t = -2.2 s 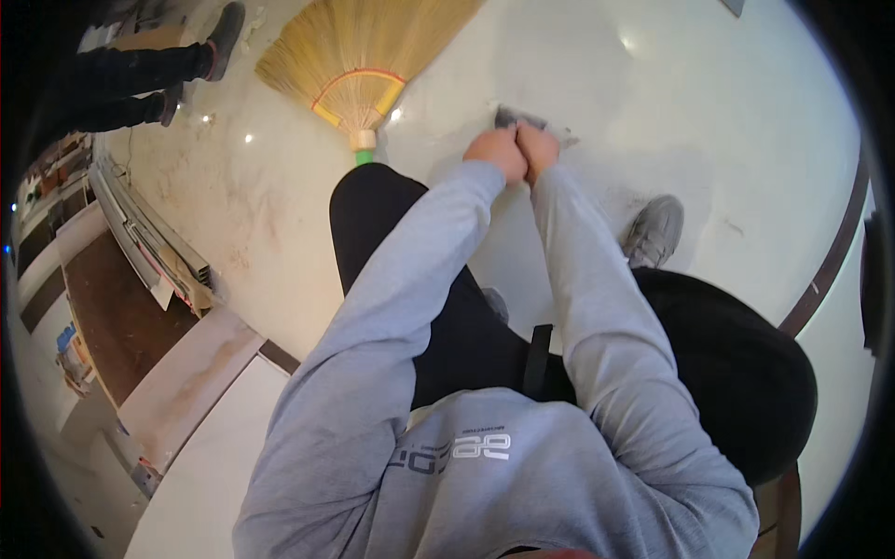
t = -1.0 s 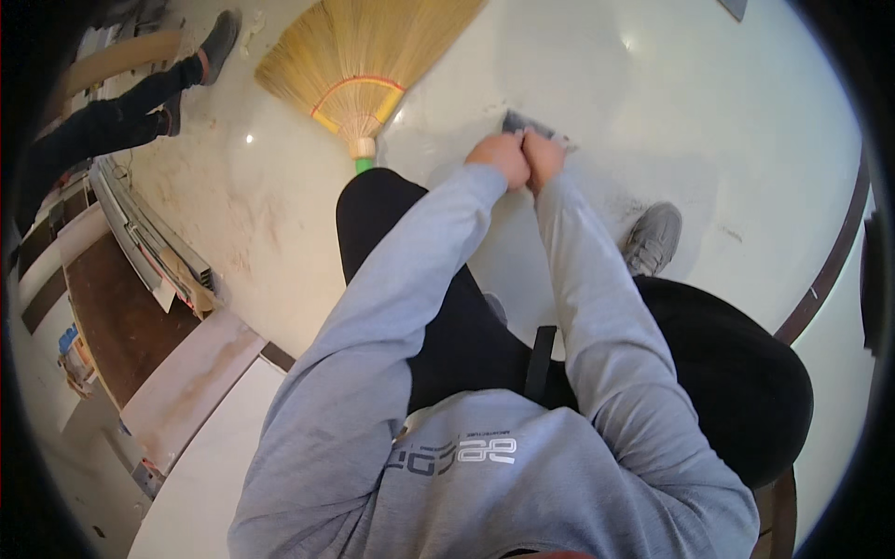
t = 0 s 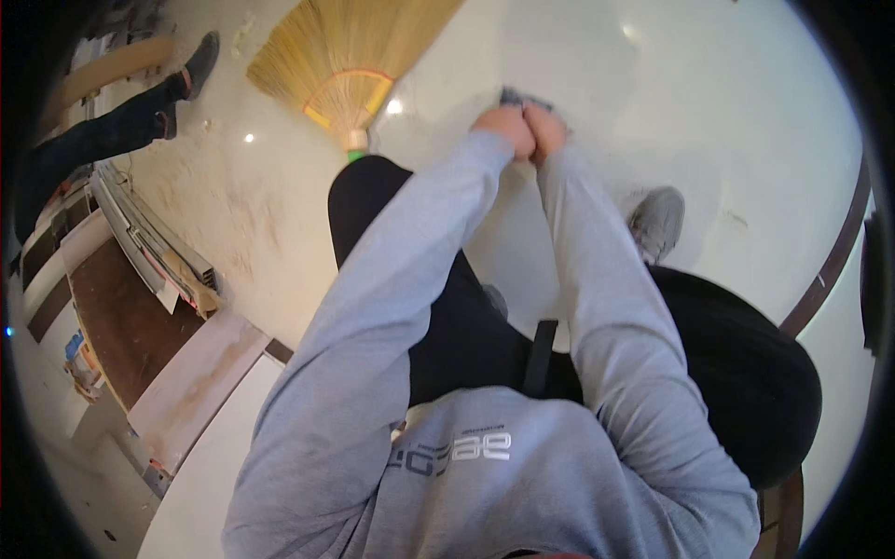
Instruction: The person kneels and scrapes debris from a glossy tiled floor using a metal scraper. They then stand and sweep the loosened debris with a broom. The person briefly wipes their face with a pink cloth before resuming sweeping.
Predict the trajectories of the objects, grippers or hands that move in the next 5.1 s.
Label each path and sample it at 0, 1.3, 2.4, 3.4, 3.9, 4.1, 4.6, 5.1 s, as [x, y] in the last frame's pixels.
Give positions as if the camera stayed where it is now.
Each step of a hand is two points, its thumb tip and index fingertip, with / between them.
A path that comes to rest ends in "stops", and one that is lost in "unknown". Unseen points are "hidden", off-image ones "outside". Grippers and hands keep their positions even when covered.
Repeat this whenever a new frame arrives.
metal scraper with black and yellow handle: [522, 102] [518, 98] [528, 108] [514, 110] [513, 117] [519, 103] [530, 113] [564, 79]
left hand: [515, 137]/[518, 122] [516, 141]/[515, 133] [523, 138]/[522, 124] [513, 139]/[510, 129] [516, 148]/[504, 114] [527, 148]/[503, 108] [488, 76]/[480, 70] [508, 123]/[490, 120]
right hand: [527, 107]/[520, 116] [516, 108]/[511, 115] [532, 106]/[525, 115] [517, 115]/[512, 119] [514, 116]/[513, 124] [518, 103]/[514, 107] [521, 103]/[524, 107] [563, 89]/[560, 70]

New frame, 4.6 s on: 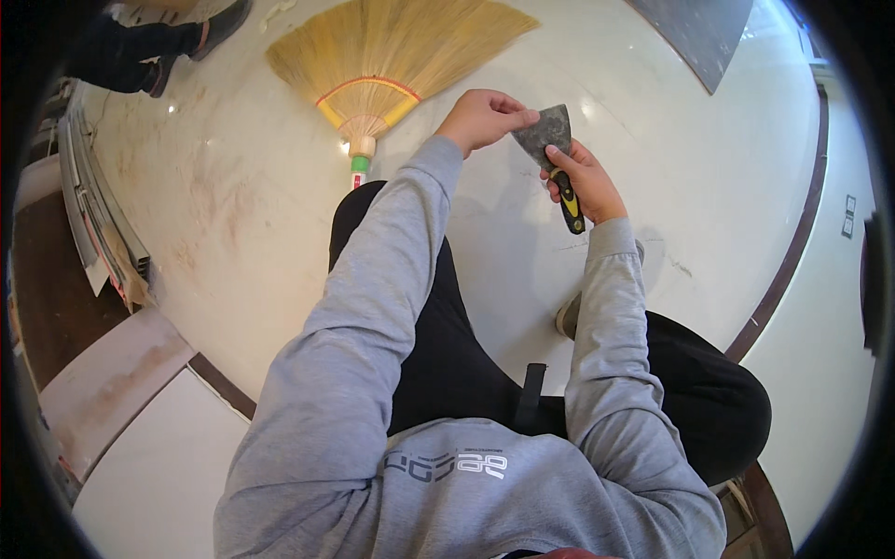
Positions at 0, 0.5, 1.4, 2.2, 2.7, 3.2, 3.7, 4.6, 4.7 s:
metal scraper with black and yellow handle: [554, 157] [577, 138] [510, 145] [522, 160] [523, 157] stops
left hand: [532, 116]/[517, 111] [523, 164]/[505, 158] [535, 271]/[543, 263] [558, 223]/[560, 211] [558, 204]/[556, 191] [557, 196]/[555, 184] [558, 201]/[557, 181] [546, 183]/[543, 170] [549, 185]/[547, 171]
right hand: [551, 146]/[549, 151] [576, 145]/[573, 130] [520, 158]/[511, 144] [528, 187]/[533, 178] [521, 173]/[530, 178] [515, 164]/[525, 176] [521, 161]/[531, 170] stops

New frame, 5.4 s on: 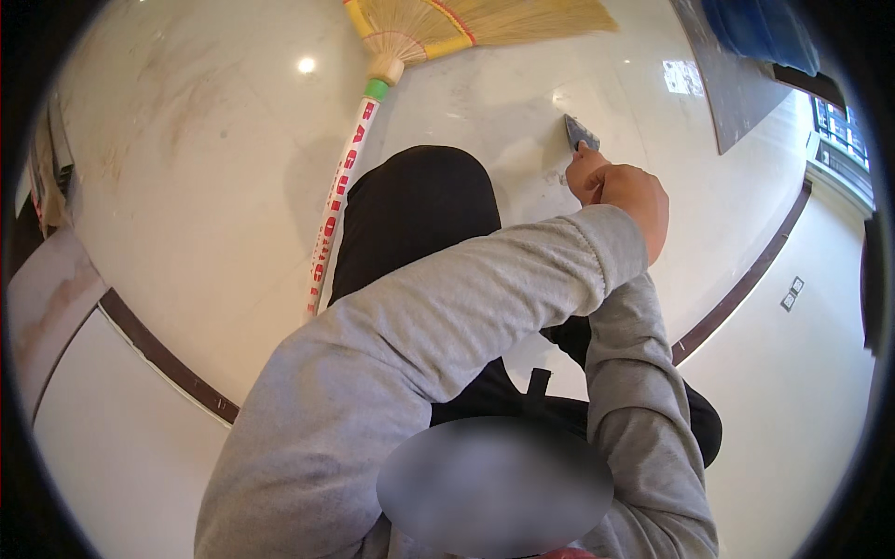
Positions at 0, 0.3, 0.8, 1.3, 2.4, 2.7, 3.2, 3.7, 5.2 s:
metal scraper with black and yellow handle: [580, 138] [573, 126] [593, 132] [553, 124] [520, 174] [510, 189] [465, 179] [518, 212] [524, 167]
left hand: [622, 221]/[616, 210] [621, 211]/[617, 199] [638, 208]/[637, 196] [640, 210]/[639, 201] [649, 159]/[642, 150] [641, 107]/[617, 94] [651, 127]/[613, 107] [669, 361]/[625, 342] [459, 549]/[419, 537]
right hand: [574, 160]/[577, 160] [576, 148]/[578, 148] [576, 141]/[575, 138] [554, 142]/[551, 134] [554, 198]/[545, 185] [527, 210]/[515, 194] [487, 201]/[474, 191] [534, 227]/[520, 211] [536, 172]/[525, 157]

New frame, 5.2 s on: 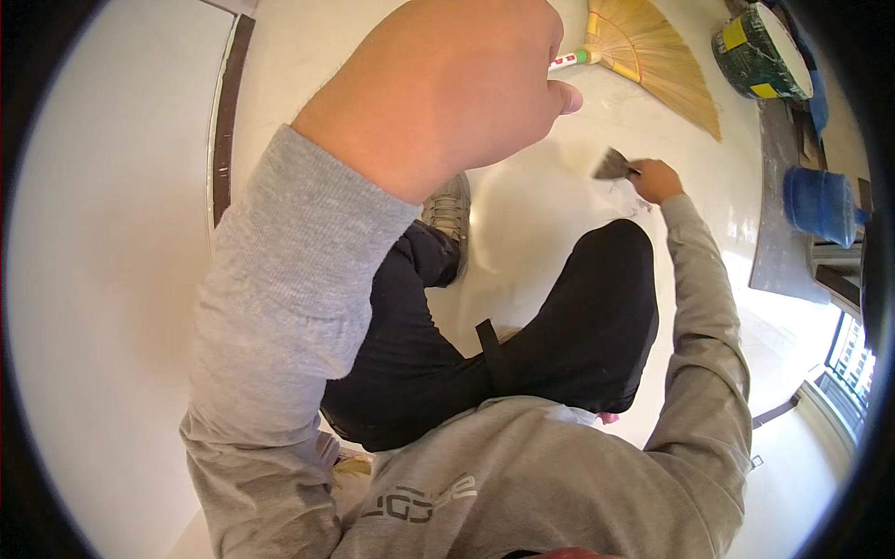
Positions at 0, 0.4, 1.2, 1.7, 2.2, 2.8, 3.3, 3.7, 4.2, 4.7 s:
metal scraper with black and yellow handle: [622, 169] [608, 150] [640, 175] [671, 167] [662, 243] [650, 265] [644, 256] [628, 232] [677, 305] [646, 398]
left hand: [596, 97]/[550, 60] [583, 127]/[558, 86] [602, 137]/[595, 99] [618, 159]/[614, 114] [600, 163]/[595, 114] [600, 180]/[596, 131] [601, 197]/[590, 147] [581, 189]/[582, 144] [644, 178]/[644, 163] [749, 180]/[744, 171]
right hand: [630, 175]/[625, 165] [606, 154]/[599, 141] [646, 189]/[645, 180] [673, 181]/[673, 175] [667, 250]/[666, 246] [653, 272]/[656, 266] [650, 271]/[650, 257] [636, 251]/[635, 236] [675, 323]/[682, 314] [645, 409]/[648, 407]

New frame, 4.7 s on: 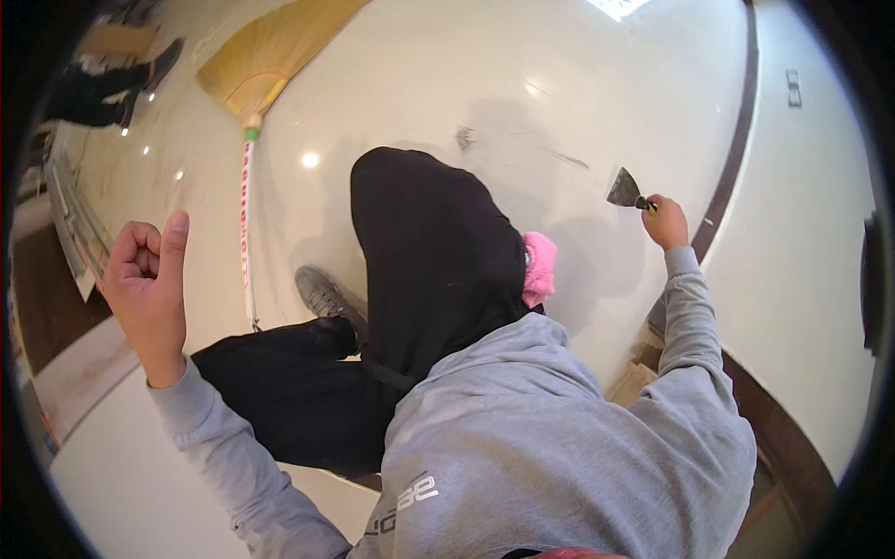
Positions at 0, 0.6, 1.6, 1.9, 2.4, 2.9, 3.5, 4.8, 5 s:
metal scraper with black and yellow handle: [636, 200] hidden hidden hidden [574, 174] [571, 204] [591, 208] [585, 197] [585, 194]
left hand: [178, 217]/[161, 260] [282, 217]/[266, 211] [245, 225]/[235, 212] [239, 230]/[229, 215] [247, 209]/[242, 190] [273, 203]/[273, 180] [280, 210]/[284, 176] [290, 215]/[298, 168] [294, 214]/[302, 167]
right hand: [647, 209]/[650, 202] [549, 150]/[549, 151] [500, 120]/[501, 122] [579, 133]/[580, 135] [581, 182]/[588, 184] [565, 218]/[573, 196] [584, 223]/[591, 204] [590, 202]/[591, 201] [589, 201]/[591, 201]

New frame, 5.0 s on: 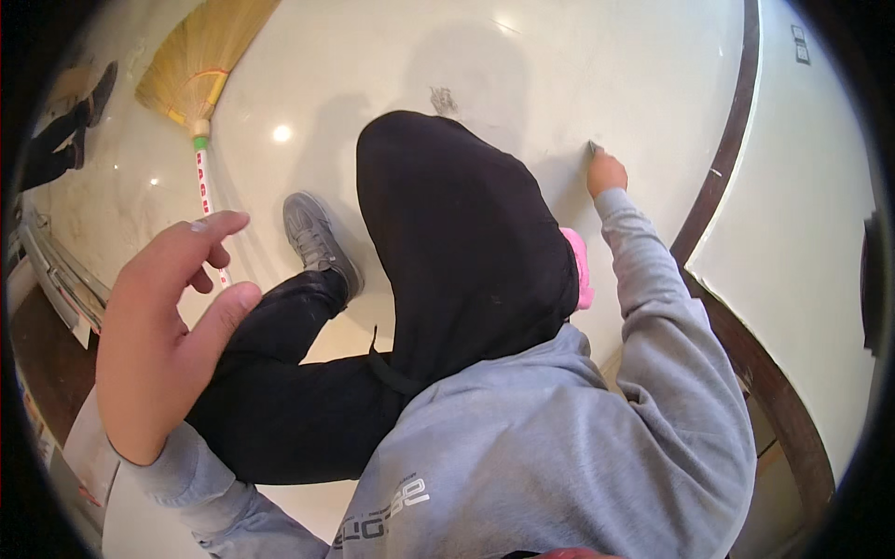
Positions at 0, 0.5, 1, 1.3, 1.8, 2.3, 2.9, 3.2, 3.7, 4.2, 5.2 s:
metal scraper with black and yellow handle: [596, 151] [603, 159] [608, 152] [604, 176] [595, 176] [597, 176] [592, 181] [594, 175] [599, 152] [600, 150] [611, 155]
left hand: [244, 295]/[236, 222] [241, 289]/[235, 209] [235, 275]/[238, 190] [222, 287]/[221, 205] [237, 284]/[237, 201] [245, 280]/[243, 197] [251, 282]/[245, 203] [249, 273]/[244, 195] [239, 270]/[241, 192] [233, 272]/[231, 196] [221, 281]/[224, 199]
right hand: [602, 159]/[602, 158] [603, 157]/[604, 152] [610, 159]/[612, 156] [600, 186]/[605, 170] [594, 182]/[594, 173] [593, 185]/[596, 173] [589, 186]/[592, 174] [592, 178]/[593, 171] [600, 155]/[600, 152] [601, 151]/[603, 154] [614, 161]/[613, 155]

